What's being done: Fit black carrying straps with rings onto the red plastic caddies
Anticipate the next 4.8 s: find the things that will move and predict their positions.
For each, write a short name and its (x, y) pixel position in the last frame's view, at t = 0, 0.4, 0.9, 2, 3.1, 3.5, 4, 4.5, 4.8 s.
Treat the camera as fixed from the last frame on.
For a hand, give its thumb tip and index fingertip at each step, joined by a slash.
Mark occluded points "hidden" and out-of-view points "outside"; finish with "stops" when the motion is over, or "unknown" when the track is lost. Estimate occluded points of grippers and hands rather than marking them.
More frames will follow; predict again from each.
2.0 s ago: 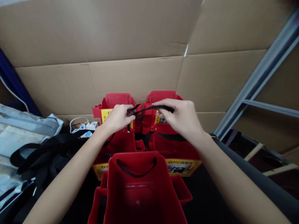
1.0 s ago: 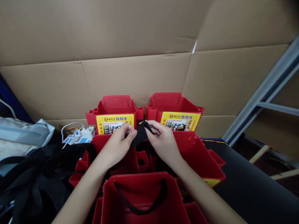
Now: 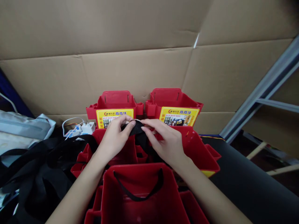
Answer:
black carrying strap: (139, 129) (139, 129) (140, 131) (140, 131) (145, 133) (143, 132) (144, 134) (145, 141) (143, 137)
metal strap rings: (136, 121) (138, 121) (140, 123) (140, 122) (143, 135) (141, 134) (144, 137) (141, 141) (144, 137)
left hand: (136, 121)/(135, 124) (136, 122)/(136, 124) (139, 126)/(139, 125) (138, 124)/(137, 123) (141, 135)/(141, 136) (147, 140)/(138, 137) (149, 143)/(137, 139) (152, 149)/(141, 144) (150, 146)/(137, 140)
right hand: (147, 129)/(140, 122) (146, 129)/(142, 123) (149, 127)/(143, 124) (147, 127)/(144, 123) (146, 127)/(146, 136) (143, 130)/(145, 134) (148, 130)/(153, 127) (147, 141)/(143, 135) (146, 136)/(140, 133)

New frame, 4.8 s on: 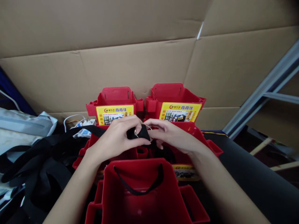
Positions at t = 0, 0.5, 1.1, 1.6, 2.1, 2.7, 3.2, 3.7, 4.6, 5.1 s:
black carrying strap: (143, 133) (149, 135) (145, 131) (151, 128) (141, 134) (151, 134) (142, 137) (141, 132) (139, 129) (140, 136)
metal strap rings: (143, 133) (143, 135) (140, 131) (139, 131) (136, 134) (142, 136) (138, 136) (143, 133) (149, 129) (143, 137)
left hand: (149, 141)/(137, 135) (146, 143)/(133, 137) (144, 138)/(131, 135) (142, 139)/(130, 135) (143, 141)/(133, 137) (146, 145)/(134, 139) (145, 145)/(137, 141) (135, 126)/(138, 124) (126, 128)/(122, 128) (140, 135)/(129, 140)
right hand: (146, 132)/(140, 129) (161, 131)/(156, 128) (153, 131)/(152, 125) (167, 121)/(163, 116) (148, 130)/(143, 134) (162, 128)/(162, 136) (145, 138)/(148, 136) (144, 133)/(139, 131) (150, 132)/(146, 124) (149, 131)/(141, 129)

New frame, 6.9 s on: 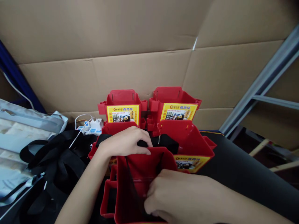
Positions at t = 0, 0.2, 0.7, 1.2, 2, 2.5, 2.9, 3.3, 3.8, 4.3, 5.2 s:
red plastic caddy: (146, 187) (150, 187) (149, 195) (149, 193) (152, 189) (143, 189) (144, 189) (144, 190) (149, 190) (149, 190) (149, 196)
black carrying strap: (156, 146) (161, 147) (167, 142) (157, 116) (169, 164) (149, 163) (126, 166) (137, 162) (146, 163) (151, 164) (145, 174)
metal strap rings: (159, 139) (158, 140) (164, 146) (149, 105) (186, 184) hidden hidden hidden hidden hidden hidden
left hand: (153, 153)/(152, 153) (152, 153)/(153, 152) (156, 161)/(157, 160) (142, 112)/(143, 112) (149, 174)/(167, 191) (94, 147)/(99, 143) (103, 135)/(105, 134) (100, 137)/(106, 126) (107, 149)/(108, 140) (120, 145)/(114, 139) (121, 201)/(130, 186)
right hand: (159, 204)/(160, 213) (173, 161)/(165, 165) (178, 129)/(172, 128) (171, 202)/(162, 198) (180, 148)/(181, 132) (182, 187)/(162, 189) (169, 204)/(160, 198) (168, 192)/(154, 186) (171, 188)/(160, 191) (164, 133)/(156, 126) outside/(163, 214)

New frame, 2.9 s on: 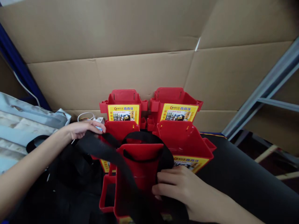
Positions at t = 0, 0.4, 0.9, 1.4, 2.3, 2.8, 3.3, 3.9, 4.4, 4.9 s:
red plastic caddy: (140, 185) (140, 187) (145, 188) (145, 188) (144, 192) (202, 167) (242, 149) (226, 135) (221, 138) (221, 138)
black carrying strap: (124, 163) (135, 160) (144, 162) (148, 163) (142, 172) (196, 151) (238, 134) (222, 122) (219, 124) (219, 124)
left hand: (103, 133)/(105, 132) (101, 135)/(107, 124) (106, 145)/(108, 138) (119, 143)/(114, 137) (117, 196)/(127, 182) unknown
right hand: (164, 201)/(155, 195) (164, 191)/(150, 184) (166, 187)/(156, 189) (162, 133)/(155, 126) outside/(156, 210) unknown

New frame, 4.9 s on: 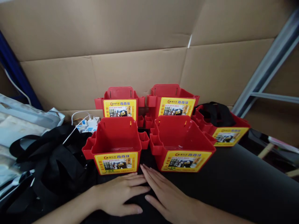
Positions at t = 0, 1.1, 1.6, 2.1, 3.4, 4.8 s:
red plastic caddy: (182, 144) (181, 143) (174, 157) (165, 179) stops
black carrying strap: hidden hidden hidden (87, 196) (141, 121) (166, 109)
left hand: (141, 215)/(153, 186) (118, 159)/(126, 153) (121, 156)/(127, 148) (88, 203)/(90, 209) (134, 137)/(130, 137) (75, 117)/(80, 119)
right hand: (148, 199)/(140, 172) (185, 153)/(181, 145) unknown

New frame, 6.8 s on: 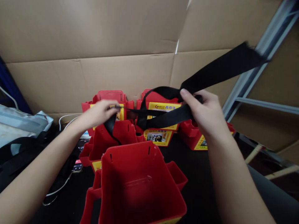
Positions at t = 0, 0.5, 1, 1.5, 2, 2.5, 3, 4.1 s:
red plastic caddy: (138, 185) (138, 185) (137, 188) (123, 196) (122, 195) stops
black carrying strap: (171, 109) (186, 87) (187, 105) (159, 124) (154, 120) (150, 116) (163, 152) (165, 159)
left hand: (122, 109)/(122, 114) (161, 53)/(167, 38) (146, 142)/(145, 127) (139, 142)/(140, 133) (148, 130)/(147, 128) (152, 139)/(144, 124) (128, 158)/(132, 162) (128, 156)/(131, 161)
right hand: (181, 90)/(182, 100) (213, 86)/(202, 82) (170, 108)/(163, 105) (149, 114)/(140, 111) (141, 117)/(141, 122) (147, 107)/(145, 107) (155, 149)/(149, 152) (152, 156)/(146, 158)

